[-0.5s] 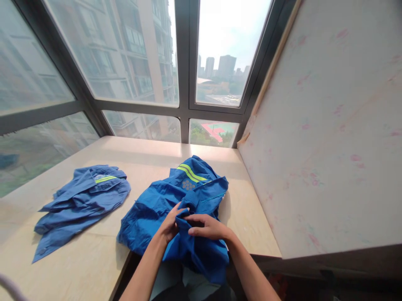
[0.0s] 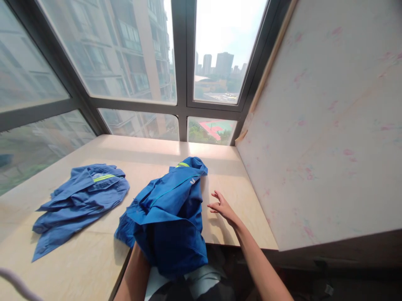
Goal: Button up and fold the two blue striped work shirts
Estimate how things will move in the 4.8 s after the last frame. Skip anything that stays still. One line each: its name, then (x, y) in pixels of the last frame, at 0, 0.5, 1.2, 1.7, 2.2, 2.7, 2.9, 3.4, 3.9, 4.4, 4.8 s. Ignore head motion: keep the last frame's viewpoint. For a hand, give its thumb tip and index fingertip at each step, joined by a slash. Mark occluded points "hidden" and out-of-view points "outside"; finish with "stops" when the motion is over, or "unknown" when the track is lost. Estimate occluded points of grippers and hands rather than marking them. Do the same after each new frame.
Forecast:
bright blue work shirt with reflective stripes: (165, 216) (153, 227) (181, 187) (173, 202) (183, 214) (188, 221) (187, 220) (189, 190) (188, 206) (185, 206) (181, 193)
right hand: (209, 205)/(213, 189) (193, 182)/(187, 181) (256, 117)/(252, 115) (197, 130)/(196, 124) (213, 175)/(211, 169) (209, 202)/(207, 197) (214, 200)/(214, 200) (238, 166)/(237, 164) (227, 191)/(223, 189) (211, 206)/(199, 192) (236, 160)/(236, 161)

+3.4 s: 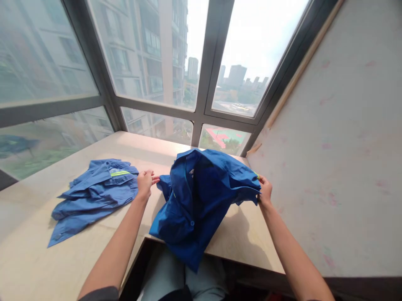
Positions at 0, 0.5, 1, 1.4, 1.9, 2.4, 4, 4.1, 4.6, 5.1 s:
bright blue work shirt with reflective stripes: (201, 196) (198, 213) (197, 213) (198, 199) (193, 210) (195, 211) hidden (218, 177) (203, 212) (200, 210)
left hand: (154, 169)/(155, 173) (184, 201)/(180, 194) (186, 190)/(185, 192) (155, 172)/(154, 170) (187, 194)/(186, 192) (167, 185)/(169, 184) unknown
right hand: (253, 179)/(252, 176) (239, 203)/(235, 200) (221, 216)/(210, 200) (254, 173)/(253, 174) (220, 192)/(217, 181) (236, 200)/(235, 201) unknown

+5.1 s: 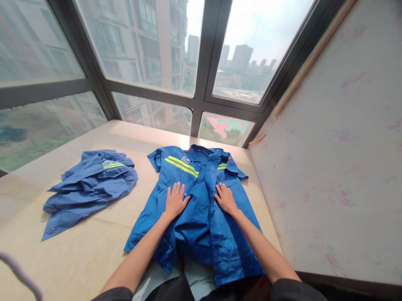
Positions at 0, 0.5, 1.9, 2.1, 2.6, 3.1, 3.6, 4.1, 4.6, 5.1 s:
bright blue work shirt with reflective stripes: (198, 203) (198, 200) (202, 201) (203, 199) (201, 200) (196, 197) (199, 199) (202, 194) stops
left hand: (189, 196)/(183, 185) (182, 187)/(178, 178) (208, 212)/(208, 209) (196, 220)/(195, 209) (177, 222)/(169, 210) (175, 224)/(167, 214) (195, 221)/(192, 206) (199, 217)/(195, 202) (184, 202)/(188, 202) (185, 203)/(189, 205)
right hand: (215, 195)/(216, 186) (220, 192)/(221, 183) (220, 219)/(217, 215) (220, 220)/(218, 215) (193, 188)/(199, 179) (204, 175)/(204, 171) (220, 199)/(221, 190) (212, 207)/(214, 198) (218, 204)/(216, 198) (218, 204)/(216, 199)

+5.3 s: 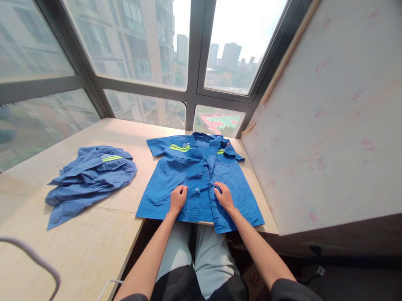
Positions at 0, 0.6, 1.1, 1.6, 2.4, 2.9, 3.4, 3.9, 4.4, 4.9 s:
left hand: (186, 188)/(189, 190) (186, 188)/(189, 191) (186, 188)/(189, 191) (186, 189)/(189, 191) (186, 189)/(189, 191) (186, 189)/(189, 191) (187, 189)/(190, 191) (187, 189)/(190, 191) (185, 195)/(188, 197) (191, 219)/(193, 217)
right hand: (215, 189)/(213, 184) (204, 177)/(207, 171) (204, 169)/(204, 169) (210, 176)/(208, 172) (209, 178)/(208, 174) (209, 178)/(208, 175) (209, 194)/(205, 189) (215, 211)/(211, 204) (218, 217)/(215, 217) (217, 208)/(214, 208)

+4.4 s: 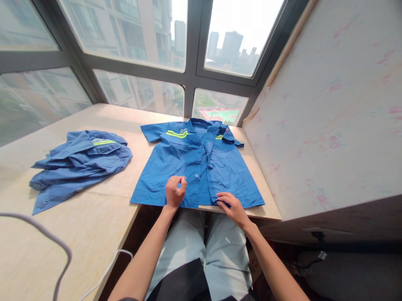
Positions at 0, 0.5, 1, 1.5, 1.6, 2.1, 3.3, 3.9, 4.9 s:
left hand: (183, 179)/(186, 182) (190, 204)/(192, 202) (189, 207)/(191, 205) (191, 205)/(191, 211) (190, 201)/(189, 206) (200, 195)/(197, 200) (197, 197)/(197, 203) (197, 197)/(197, 203) (200, 195)/(199, 202)
right hand: (219, 202)/(215, 202) (217, 192)/(214, 192) (216, 198)/(213, 198) (216, 189)/(215, 191) (215, 188)/(213, 190) (207, 188)/(206, 189) (205, 192)/(204, 192) (205, 192)/(204, 193) (205, 194)/(203, 196)

